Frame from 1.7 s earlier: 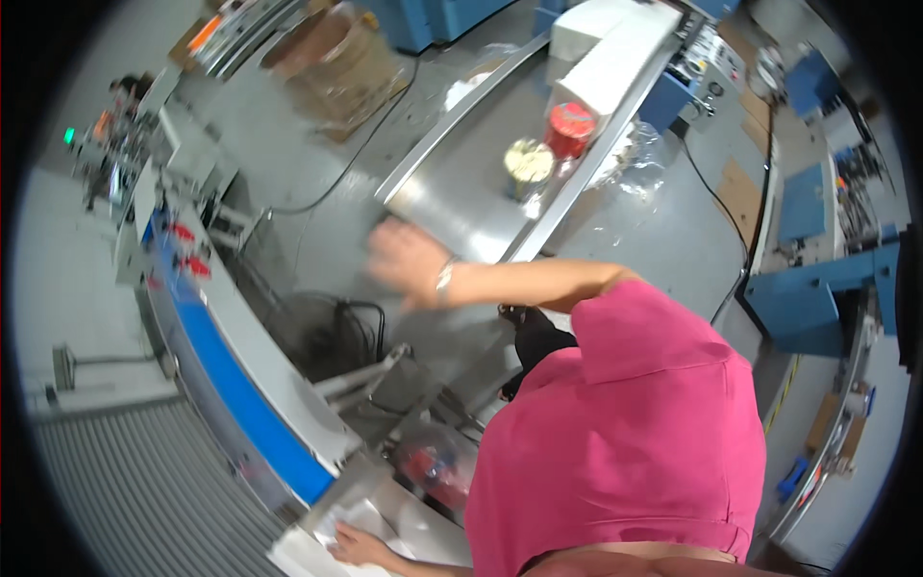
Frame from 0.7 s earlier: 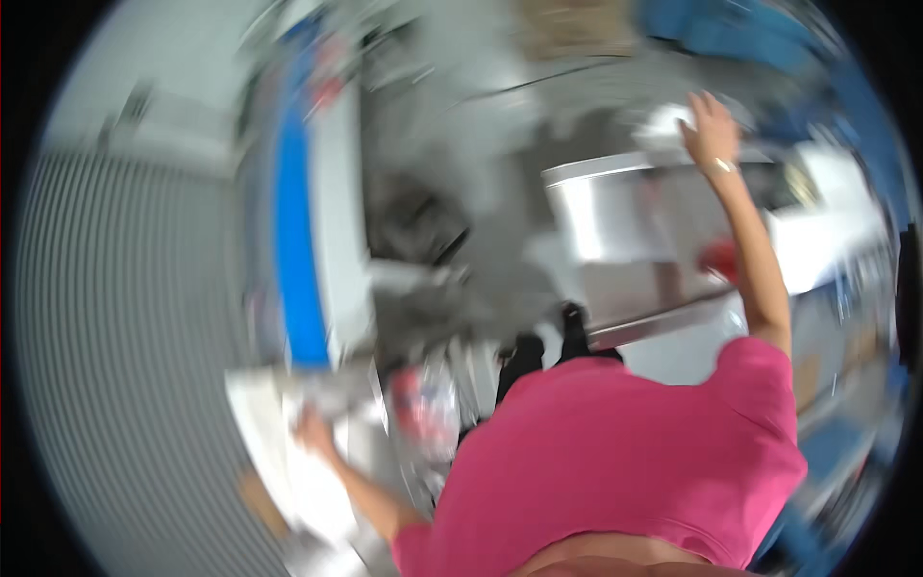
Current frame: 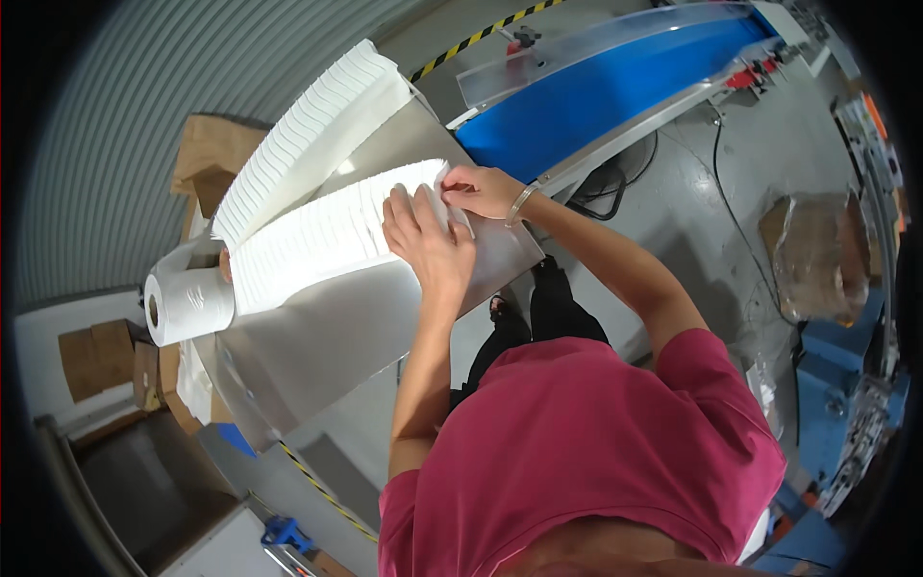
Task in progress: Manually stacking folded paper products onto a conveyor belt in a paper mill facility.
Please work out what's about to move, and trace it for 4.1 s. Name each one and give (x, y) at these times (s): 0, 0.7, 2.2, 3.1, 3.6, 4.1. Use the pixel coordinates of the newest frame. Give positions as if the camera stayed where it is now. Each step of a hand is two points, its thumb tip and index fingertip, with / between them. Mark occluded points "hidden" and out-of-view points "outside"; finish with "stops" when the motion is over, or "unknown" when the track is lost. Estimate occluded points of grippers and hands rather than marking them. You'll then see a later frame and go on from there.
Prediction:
white napkin bundle: (448, 195) (449, 131) (677, 27) (677, 27) hidden hidden
white napkin bundle: hidden hidden (420, 111) (592, 19) stops
white napkin bundle: hidden hidden hidden (395, 148) (700, 1) (700, 1)
white napkin bundle: hidden hidden hidden hidden (406, 197) (517, 136)
left hand: (449, 219)/(421, 188) (444, 228)/(441, 205) (425, 226)/(420, 209) (413, 228)/(401, 209) (400, 235)/(393, 216) (387, 232)/(372, 214)
right hand: (445, 198)/(445, 187) (465, 190)/(441, 168) (464, 203)/(437, 169) (444, 197)/(430, 178) (505, 134)/(502, 97) (526, 120)/(537, 109)

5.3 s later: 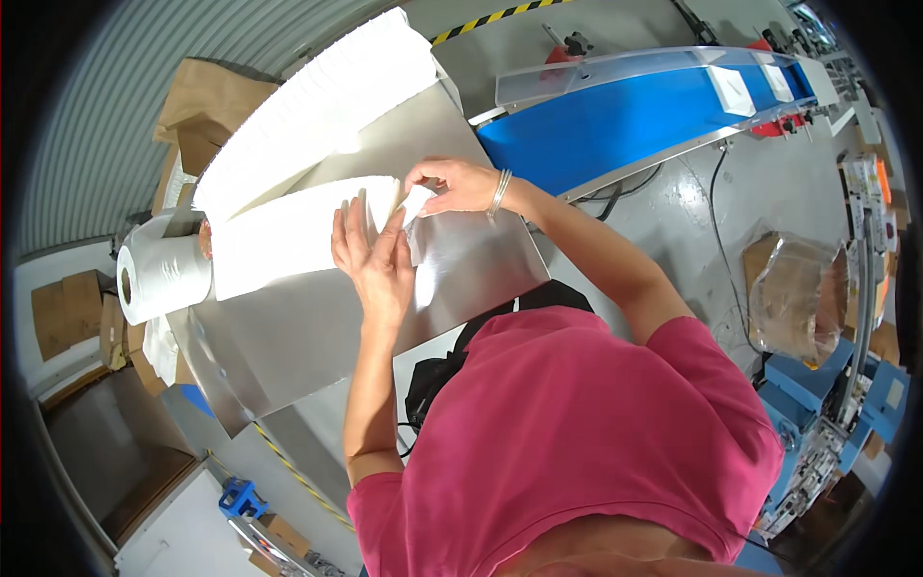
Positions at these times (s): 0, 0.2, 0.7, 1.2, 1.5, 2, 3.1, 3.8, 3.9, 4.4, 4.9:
white napkin bundle: (415, 209) (426, 216) (707, 90) (707, 90) (707, 90) (707, 90) hidden hidden hidden hidden hidden
white napkin bundle: hidden hidden (396, 213) (529, 145) (624, 110) (624, 110) (624, 110) hidden hidden hidden hidden
white napkin bundle: hidden hidden hidden hidden (389, 215) (562, 136) (714, 95) (714, 95) (714, 95) (714, 95) hidden
white napkin bundle: hidden hidden hidden hidden hidden hidden (550, 143) (598, 143) stops
white napkin bundle: hidden hidden hidden hidden hidden hidden hidden (473, 171) (556, 137) (450, 238) (450, 238)
left hand: (399, 238)/(399, 214) (390, 235)/(382, 211) (380, 236)/(377, 215) (369, 232)/(355, 209) (374, 238)/(370, 220) (360, 232)/(346, 209) (348, 240)/(337, 219) (334, 248)/(325, 231) (340, 234)/(332, 216) (342, 246)/(329, 237) (345, 224)/(329, 215)
right hand: (425, 213)/(407, 186) (445, 199)/(440, 181) (506, 153)/(506, 113) (553, 122)/(555, 108) (419, 208)/(404, 178) (574, 123)/(602, 117) (569, 115)/(588, 104) (521, 151)/(501, 133) (586, 134)/(580, 109) (419, 247)/(409, 240) (434, 369)/(422, 363)

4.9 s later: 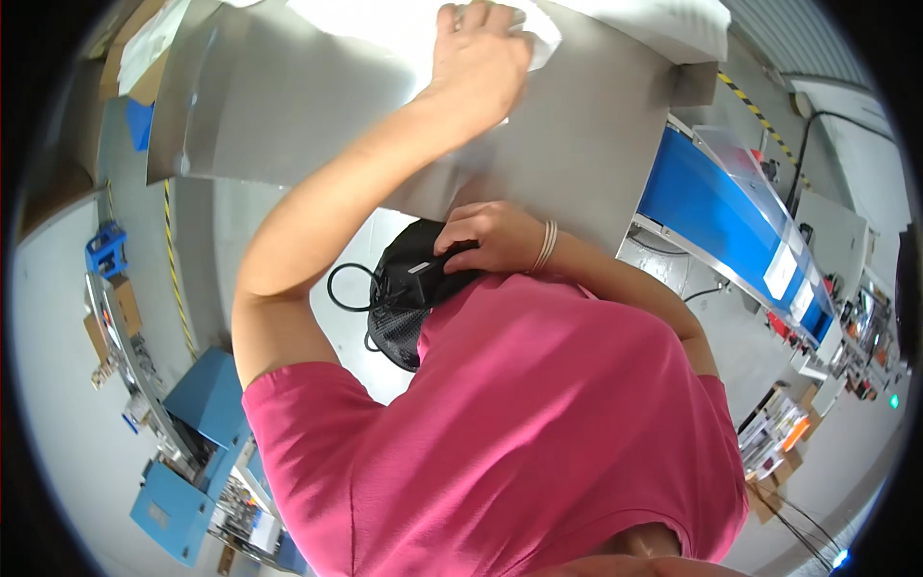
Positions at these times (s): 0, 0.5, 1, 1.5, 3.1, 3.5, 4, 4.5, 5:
row of folded white napkins: (418, 23) (418, 23) (418, 23) (418, 23) (418, 23) (418, 23) (418, 23) (418, 23) (419, 1)
white napkin bundle: hidden (527, 84) (563, 81) (719, 191) (865, 340) (865, 340) (865, 340) hidden hidden
white napkin bundle: hidden hidden hidden hidden (804, 210) (873, 334) stops
white napkin bundle: hidden hidden hidden hidden hidden hidden (589, 113) (770, 255) (770, 255)
left hand: (529, 60)/(520, 35) (497, 61)/(513, 30) (493, 71)/(519, 56) (478, 53)/(498, 25) (445, 36)/(450, 3) (447, 43)/(468, 20) (434, 28)/outside (442, 24)/outside outside
right hand: (455, 266)/(448, 250) (562, 93)/(571, 73) (537, 82)/(552, 39) (714, 180)/(725, 185) (575, 83)/(584, 69) (678, 151)/(706, 143) (601, 95)/(603, 79) (602, 96)/(602, 75) (460, 23)/(474, 21)

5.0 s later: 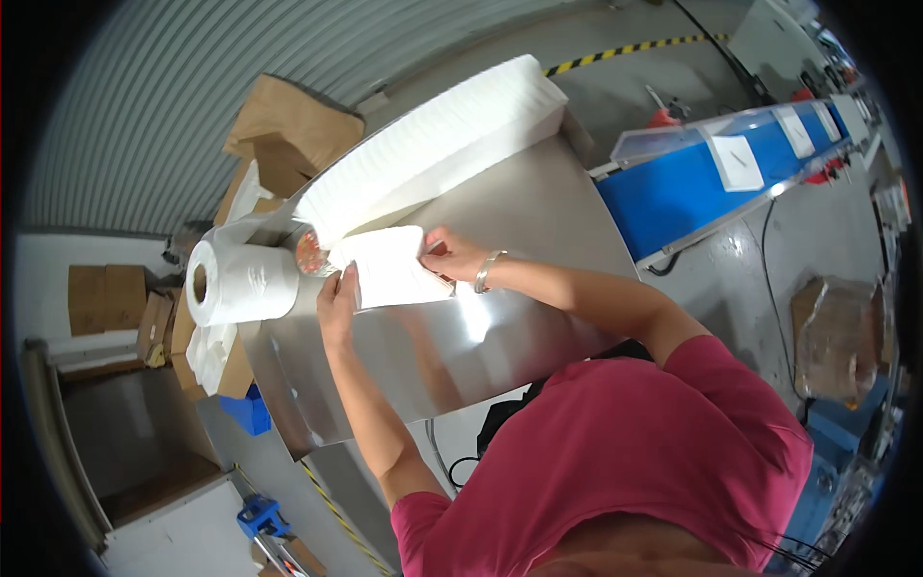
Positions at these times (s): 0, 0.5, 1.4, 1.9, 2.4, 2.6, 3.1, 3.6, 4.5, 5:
row of folded white napkins: (389, 267) (533, 208) (503, 183) stops
white napkin bundle: hidden hidden (733, 155) (702, 173) (788, 141) (788, 141) (788, 141) (788, 141) hidden hidden
white napkin bundle: hidden hidden hidden hidden (738, 158) (683, 178) (836, 122) stops
white napkin bundle: hidden hidden hidden hidden hidden hidden (708, 153) (714, 161) (810, 132) (810, 132)
left hand: (346, 268)/(348, 272) (507, 199)/(473, 183) (560, 233)/(565, 213) (546, 224)/(550, 204) (549, 222)/(552, 202) (536, 215)/(536, 193) (538, 219)/(542, 204) (519, 213)/(525, 192) (509, 207)/(513, 189) (503, 203)/(502, 182)
right hand: (423, 260)/(429, 247) (566, 223)/(566, 210) (583, 226)/(579, 195) (675, 172)/(687, 160) (591, 213)/(591, 195) (659, 176)/(665, 171) (567, 222)/(560, 188) (666, 170)/(681, 148) (644, 179)/(656, 154) (593, 191)/(596, 187)

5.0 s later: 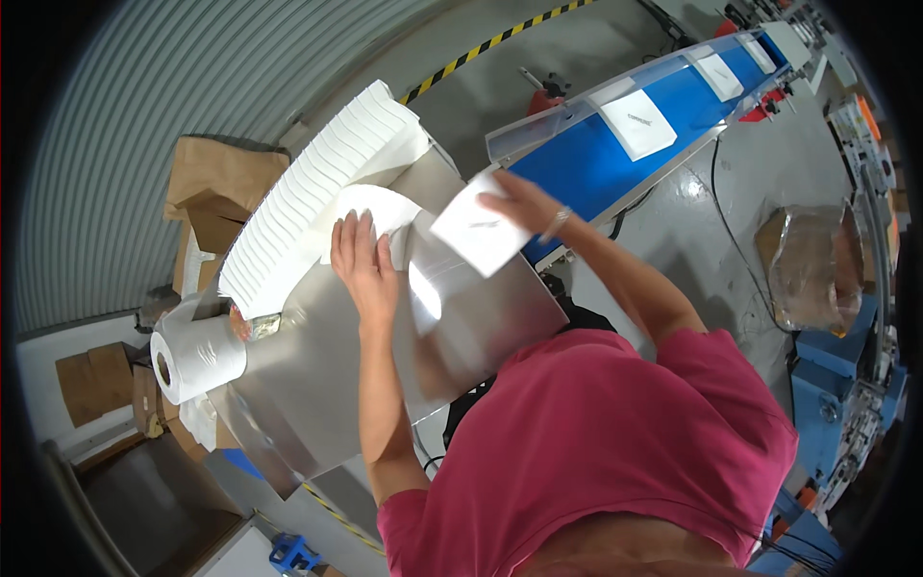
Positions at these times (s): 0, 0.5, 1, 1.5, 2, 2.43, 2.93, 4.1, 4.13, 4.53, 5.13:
row of folded white napkins: (369, 224) (369, 224) (369, 224) (360, 217) (356, 215) (413, 250) (444, 260) hidden hidden hidden hidden
white napkin bundle: (483, 224) (713, 67) (713, 67) (713, 67) (713, 67) (713, 67) hidden hidden hidden hidden hidden
white napkin bundle: hidden (401, 220) (537, 180) (736, 73) (736, 73) (736, 73) (736, 73) hidden hidden hidden hidden
white napkin bundle: hidden hidden hidden (391, 214) (390, 225) (562, 173) (737, 84) (737, 84) (737, 84) hidden hidden
white napkin bundle: hidden hidden hidden hidden hidden hidden (465, 260) (674, 115) stops
white napkin bundle: hidden hidden hidden hidden hidden hidden hidden (585, 205) (596, 206) (621, 144) (731, 130)
left hand: (385, 240)/(378, 221) (384, 244)/(387, 227) (367, 238)/(361, 219) (370, 243)/(374, 224) (377, 238)/(339, 212) (402, 266)/(378, 243) (447, 286)/(436, 262) (517, 225)/(525, 210) (527, 217)/(533, 204) (550, 172)/(546, 152) (607, 279)/(611, 269)
right hand: (479, 200)/(488, 191) (450, 221)/(439, 185) (543, 159)/(556, 154) (410, 224)/(401, 188) (413, 224)/(415, 203) (567, 150)/(575, 139) (512, 235)/(498, 194) (607, 134)/(603, 107) (599, 147)/(584, 119) (600, 128)/(599, 109) (661, 232)/(669, 226)

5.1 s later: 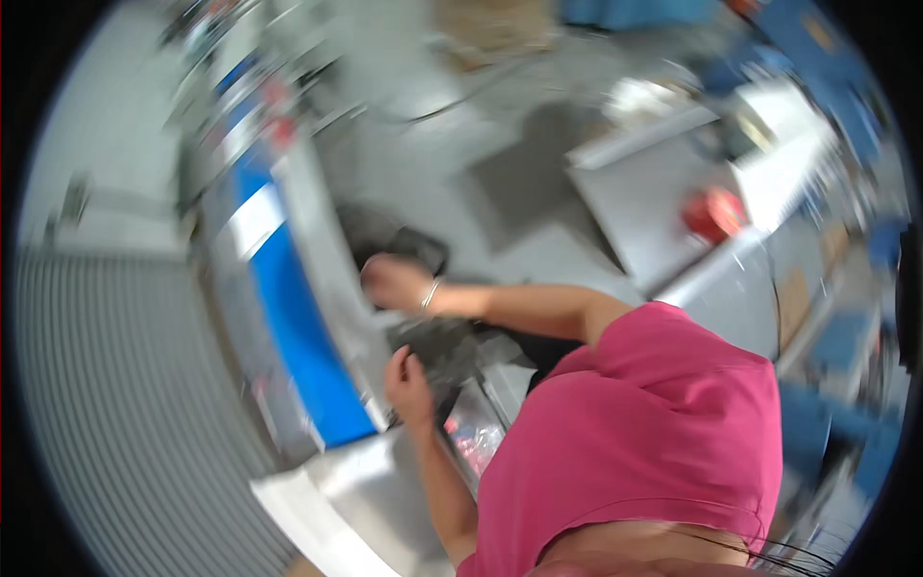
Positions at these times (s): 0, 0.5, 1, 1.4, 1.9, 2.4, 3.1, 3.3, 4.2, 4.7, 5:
red can: (712, 213) (733, 211) (678, 153) (685, 147) stops
long row of folded white napkins: (779, 173) (779, 173) (779, 173) (779, 173) (779, 173) (779, 173) (764, 169) (763, 169) (738, 191) (740, 195) (743, 198)
left hand: (410, 363)/(403, 353) (618, 249)/(605, 216) (658, 180)/(655, 154) (678, 190)/(663, 192) (713, 213)/(672, 192) (707, 211)/(666, 196) (687, 198)/(658, 195) (695, 198)/(668, 188) (625, 220)/(617, 223) (684, 226)/(657, 213) (711, 231)/(689, 218)
right hand: (369, 293)/(365, 279) (687, 233)/(694, 212) (711, 226)/(708, 207) (744, 230)/(746, 213) (785, 169)/(789, 157) (787, 173)/(793, 156) (780, 154)/(773, 154) (777, 153)/(769, 150) (766, 126)/(744, 151) (753, 178)/(740, 155) (773, 177)/(767, 164)

